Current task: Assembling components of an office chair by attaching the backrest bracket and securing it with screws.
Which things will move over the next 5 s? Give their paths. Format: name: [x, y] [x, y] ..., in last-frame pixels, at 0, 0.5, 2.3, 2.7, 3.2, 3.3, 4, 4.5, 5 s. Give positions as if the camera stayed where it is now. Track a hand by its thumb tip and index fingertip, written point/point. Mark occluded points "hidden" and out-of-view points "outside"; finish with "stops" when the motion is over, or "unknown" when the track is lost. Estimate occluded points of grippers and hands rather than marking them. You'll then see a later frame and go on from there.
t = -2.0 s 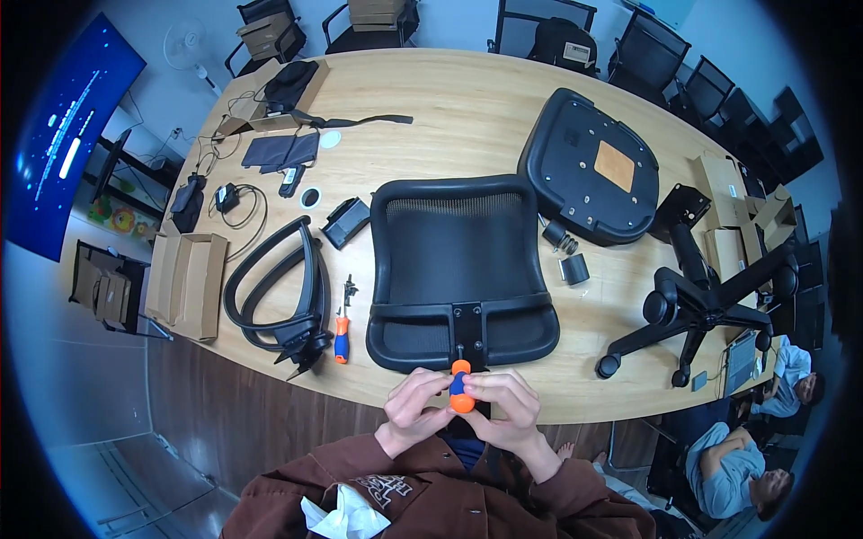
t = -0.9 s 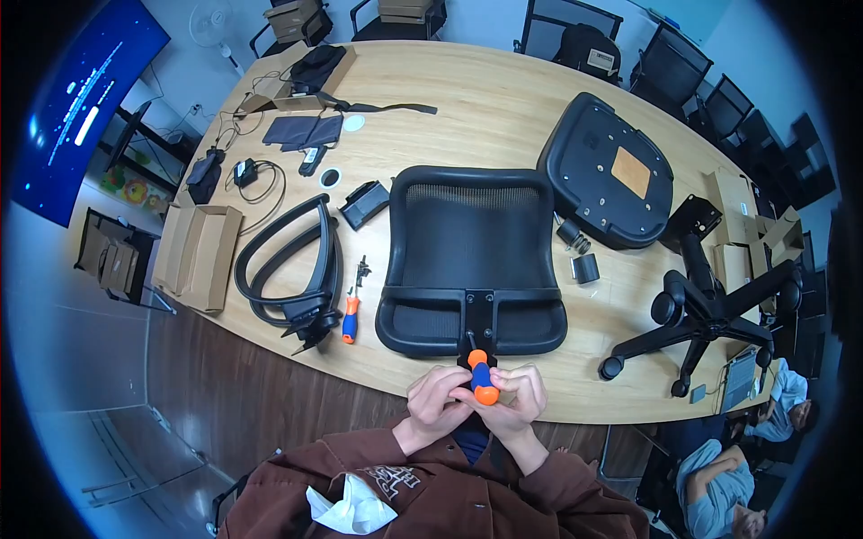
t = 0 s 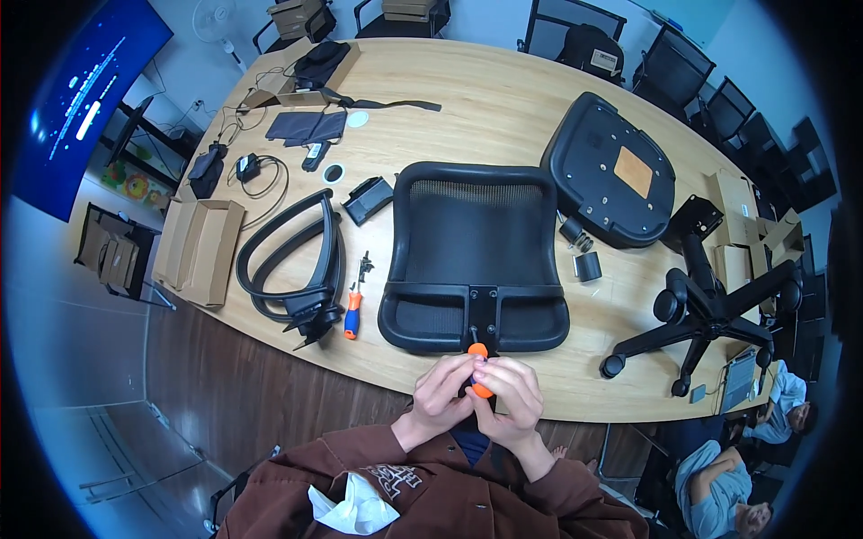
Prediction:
orange and blue screwdriver: [479, 367] [486, 367] [486, 356] [497, 355] [499, 358] [497, 356] [483, 365] [482, 369] [485, 362]
left hand: [480, 381]/[476, 362] [482, 377]/[473, 358] [474, 365]/[475, 343] [475, 351]/[454, 326] [479, 339]/[463, 333] [479, 342]/[463, 332] [481, 364]/[475, 349] stops
right hand: [466, 385]/[483, 374] [462, 377]/[508, 377] [481, 371]/[501, 360] [492, 357]/[521, 359] [501, 379]/[521, 346] [486, 368]/[512, 352] [465, 396]/[491, 362] [463, 388]/[495, 377] [472, 375]/[491, 359]

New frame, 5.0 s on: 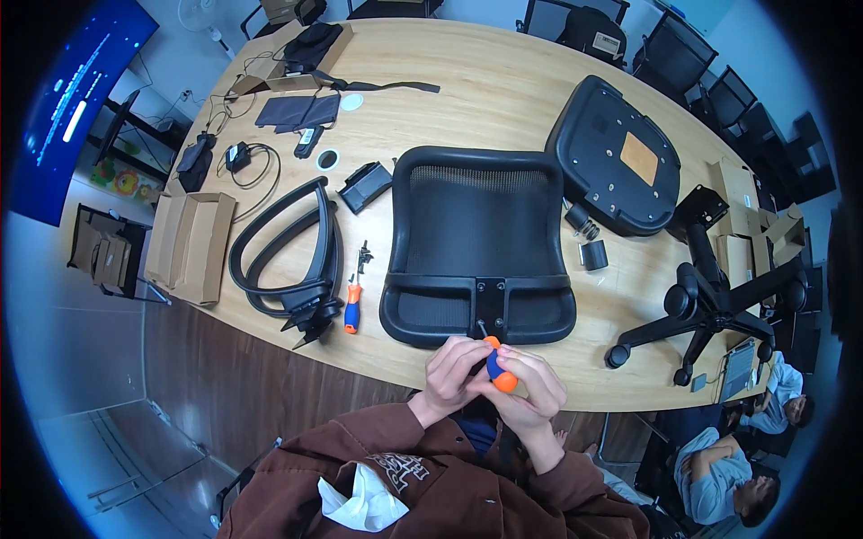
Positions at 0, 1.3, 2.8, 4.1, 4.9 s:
right hand: [484, 375]/[504, 359] [474, 386]/[515, 366] [478, 379]/[513, 364] [490, 369]/[513, 355] [476, 364]/[496, 342]

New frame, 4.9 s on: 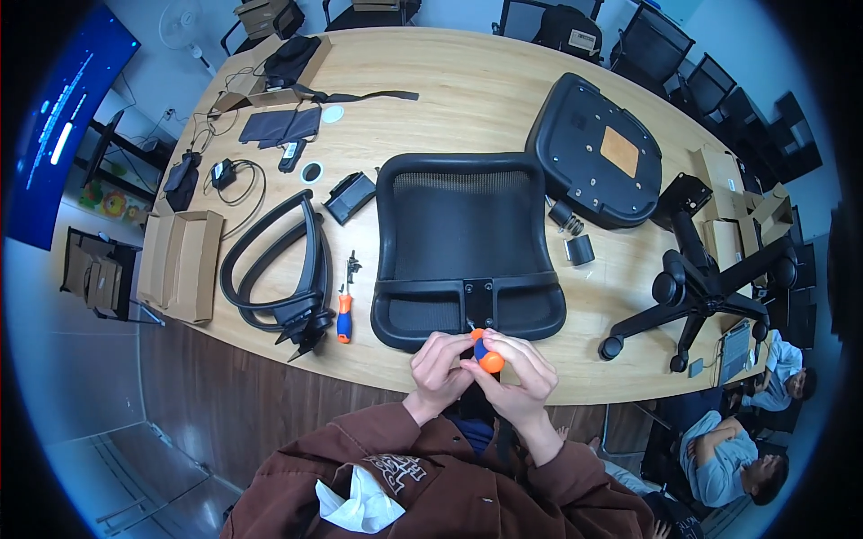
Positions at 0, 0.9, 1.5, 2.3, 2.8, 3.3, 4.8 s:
orange and blue screwdriver: [484, 348] [474, 347] [477, 353] [481, 353] [560, 343] [561, 359] [560, 367]
small black screw: hidden hidden hidden hidden hidden [348, 265] [412, 262]
left hand: [478, 352]/[473, 338] [480, 343]/[471, 331] [486, 351]/[473, 333] [487, 349]/[479, 331] [397, 301]/[383, 294] [352, 269]/[346, 261] [418, 255]/[414, 256]
right hand: [468, 364]/[486, 341] [459, 358]/[487, 346] [473, 362]/[476, 339] [466, 368]/[481, 340] [557, 351]/[576, 327] [574, 361]/[582, 347] [560, 368]/[571, 356]

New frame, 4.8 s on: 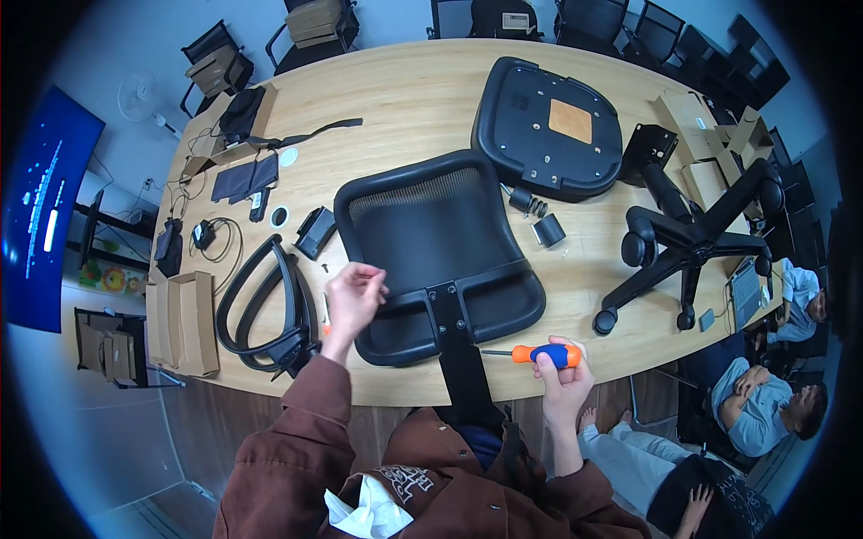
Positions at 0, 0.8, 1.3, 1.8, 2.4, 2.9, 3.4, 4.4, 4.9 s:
orange and blue screwdriver: [539, 354] [527, 354] [502, 340] [473, 297] [467, 299] [472, 300] [470, 295] [495, 296] [481, 297]
small black screw: [376, 282] [436, 324] [467, 328] [453, 291] [452, 290] [456, 287] [454, 289] stops
left hand: [381, 273]/[377, 275] [432, 312]/[450, 315] [454, 316]/[473, 336] [445, 308]/[439, 309] [448, 291]/[455, 299] [453, 289]/[454, 294] [449, 290]/[451, 293] [505, 353]/[508, 360] [498, 347]/[500, 354]
right hand: [539, 356]/[549, 341] [519, 348]/[525, 339] [471, 331]/[478, 316] [458, 295]/[464, 285] [457, 294]/[464, 288] [455, 296]/[462, 286] [455, 296]/[461, 284] [520, 296]/[501, 295] [500, 293]/[485, 297]

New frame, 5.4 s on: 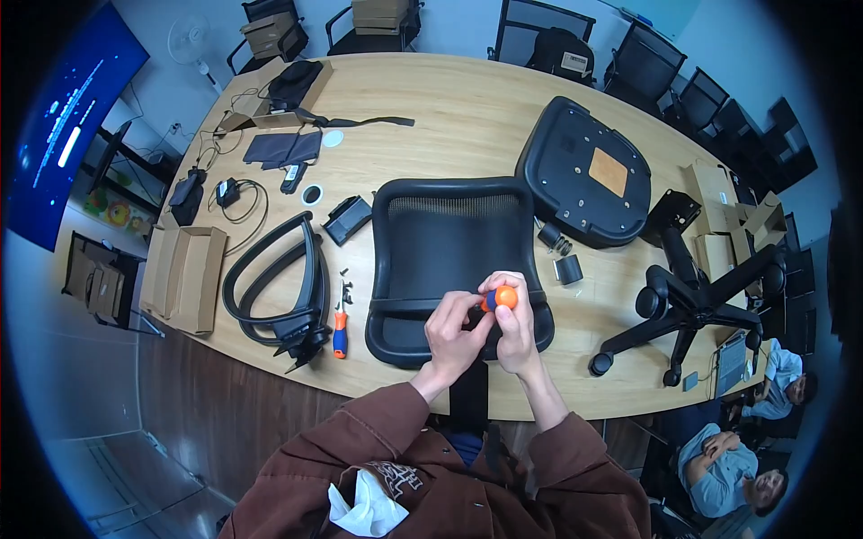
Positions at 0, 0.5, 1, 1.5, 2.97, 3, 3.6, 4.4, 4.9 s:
orange and blue screwdriver: [495, 299] [494, 304] [502, 304] [487, 295] [511, 314] [512, 315] [503, 315] stops
left hand: [492, 313]/[480, 300] [488, 313]/[483, 297] [490, 310]/[487, 295] [480, 307]/[481, 289] [487, 320]/[522, 326] [487, 317]/[521, 321] [485, 307]/[513, 307] stops
right hand: [498, 308]/[493, 288] [477, 316]/[507, 292] [481, 310]/[516, 283] [488, 309]/[492, 275] [495, 316]/[514, 300] [498, 316]/[516, 299] [493, 325]/[519, 298] [504, 321]/[525, 300] [490, 328]/[519, 301]

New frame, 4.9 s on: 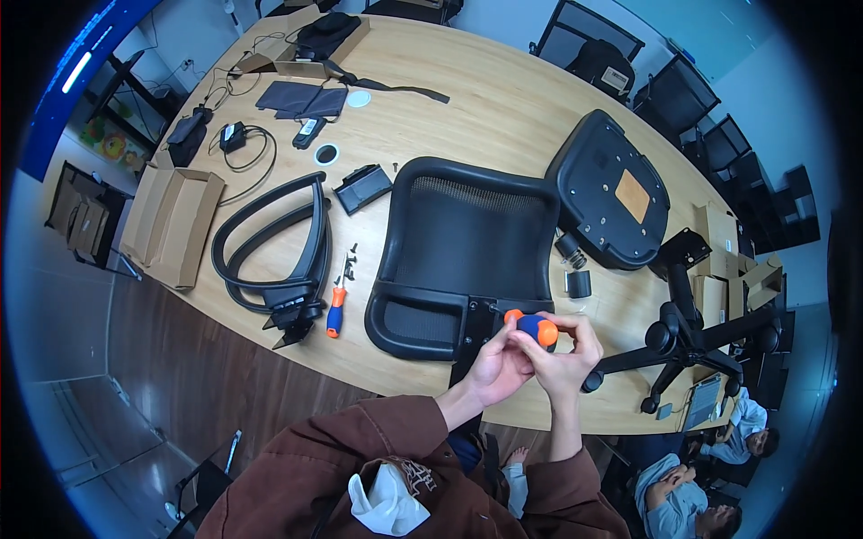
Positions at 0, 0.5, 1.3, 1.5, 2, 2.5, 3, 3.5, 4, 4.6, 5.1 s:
left hand: [508, 318]/[538, 316] [512, 322]/[541, 323] [517, 325]/[542, 329] [515, 327]/[542, 335] [505, 322]/[534, 331] [506, 326]/[534, 336] [507, 322]/[534, 330] [509, 325]/[534, 336] [514, 326]/[538, 335] [512, 323]/[536, 330] [506, 319]/[532, 324]
right hand: [513, 337]/[548, 315] [530, 349]/[553, 328] [536, 345]/[552, 316] [537, 357]/[556, 332] [514, 335]/[545, 321] [515, 337]/[557, 320] [518, 331]/[552, 319] [524, 330]/[555, 335] [525, 328]/[555, 339] [528, 324]/[554, 320] [519, 328]/[547, 321]

